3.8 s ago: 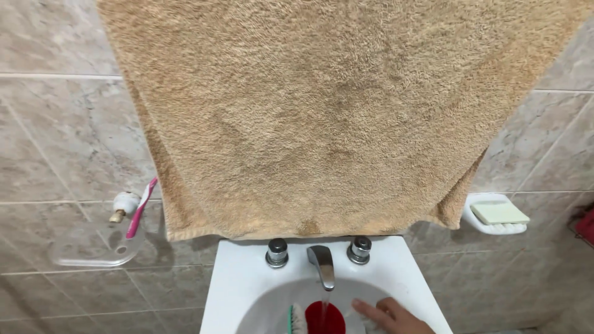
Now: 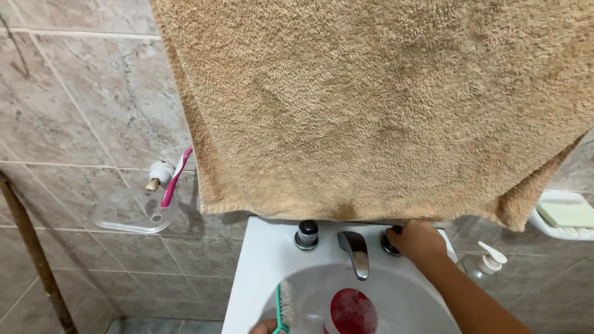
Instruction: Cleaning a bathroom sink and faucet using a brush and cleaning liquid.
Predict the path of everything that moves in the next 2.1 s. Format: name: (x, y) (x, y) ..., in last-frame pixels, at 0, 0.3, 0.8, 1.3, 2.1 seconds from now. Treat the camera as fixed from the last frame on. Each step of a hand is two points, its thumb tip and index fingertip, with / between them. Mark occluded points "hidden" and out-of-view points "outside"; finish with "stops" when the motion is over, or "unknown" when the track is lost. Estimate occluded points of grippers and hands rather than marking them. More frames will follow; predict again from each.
red and white plastic cup: (351, 315) (351, 315) (352, 318) (358, 322) outside
right hand: (389, 231)/(407, 238) (382, 243)/(393, 274) outside/(370, 285) outside/(379, 290) outside

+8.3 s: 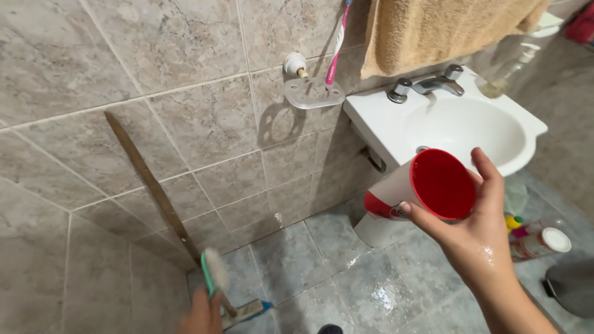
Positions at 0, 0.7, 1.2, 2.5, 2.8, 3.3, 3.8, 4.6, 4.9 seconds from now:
green scrub brush with white bristles: (213, 283) outside outside hidden hidden outside outside (542, 231) (558, 207)
red and white plastic cup: (422, 189) outside hidden hidden hidden outside outside outside outside
left hand: (221, 296)/(212, 303) outside outside unknown
right hand: (409, 212)/(477, 154) outside unknown

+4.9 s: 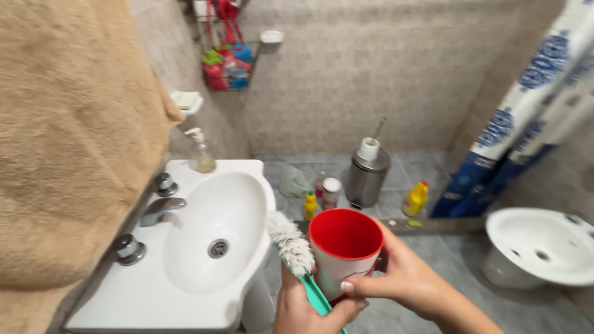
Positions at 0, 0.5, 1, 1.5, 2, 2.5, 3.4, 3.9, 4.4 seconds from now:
green scrub brush with white bristles: (299, 260) (199, 174) (178, 178) (181, 184) (181, 175) (176, 168) (162, 161) (163, 173) (139, 207)
red and white plastic cup: (343, 252) (293, 133) (256, 166) (237, 197) (216, 203) (216, 207) (201, 212) (206, 227) (206, 241)
left hand: (358, 299)/(304, 242) (210, 189)/(197, 192) (170, 189)/(169, 187) (164, 187)/(165, 185) (163, 186)/(162, 181) (164, 187)/(161, 178) (157, 180)/(152, 178) (155, 185)/(152, 187) (152, 215)/(151, 212)
right hand: (343, 285)/(340, 223) (297, 154)/(288, 119) (263, 187)/(244, 156) (247, 211)/(229, 186) (221, 210)/(208, 199) (220, 212)/(205, 203) (202, 220)/(194, 206) (211, 227)/(205, 214) (203, 245)/(200, 233)

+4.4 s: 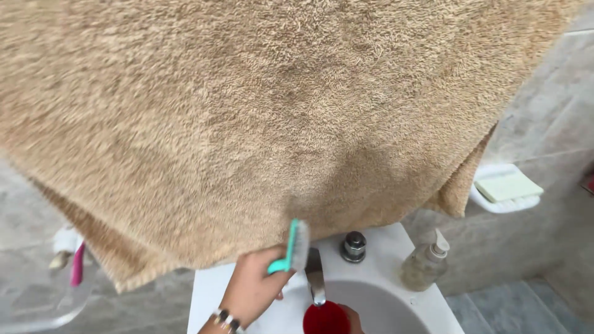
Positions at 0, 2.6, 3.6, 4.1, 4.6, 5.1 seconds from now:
green scrub brush with white bristles: (293, 252) outside outside outside outside (270, 332)
red and white plastic cup: (327, 320) outside outside outside (321, 321) (319, 327)
clear soap pump bottle: (424, 264) outside (416, 251) stops
left hand: (289, 272)/(294, 268) outside outside (303, 328)/outside (303, 317)/outside (301, 316)/outside
right hand: (318, 320)/(338, 303) outside/(345, 304) (390, 262)/(445, 225) (339, 256)/(344, 231) (353, 247)/(341, 247) (358, 250)/(336, 238)

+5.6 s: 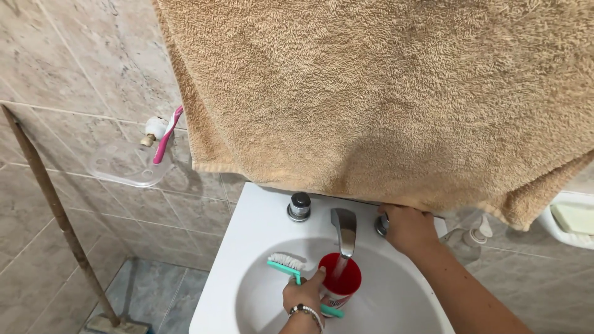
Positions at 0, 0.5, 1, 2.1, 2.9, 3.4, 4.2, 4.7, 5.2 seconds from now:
green scrub brush with white bristles: (291, 270) (292, 271) (293, 272) (293, 269) (295, 274) (292, 276) (223, 251) hidden hidden
red and white plastic cup: (338, 280) (338, 280) (339, 282) (337, 284) (336, 286) (331, 290) (304, 284) outside outside
chrome faucet knob: (384, 225) (385, 224) (387, 224) (387, 224) (386, 226) (391, 222) (395, 235) hidden hidden
left hand: (324, 265)/(311, 283) (324, 264)/(309, 278) (325, 264)/(312, 280) (323, 276)/(308, 289) (323, 279)/(315, 291) (316, 294)/(309, 296) (265, 273)/(236, 279) outside unknown
right hand: (398, 228)/(380, 212) (398, 229)/(383, 212) (399, 228)/(382, 212) (399, 226)/(383, 214) (389, 213)/(394, 222) (384, 226)/(393, 227) (284, 324)/(320, 247) outside/(94, 327) outside

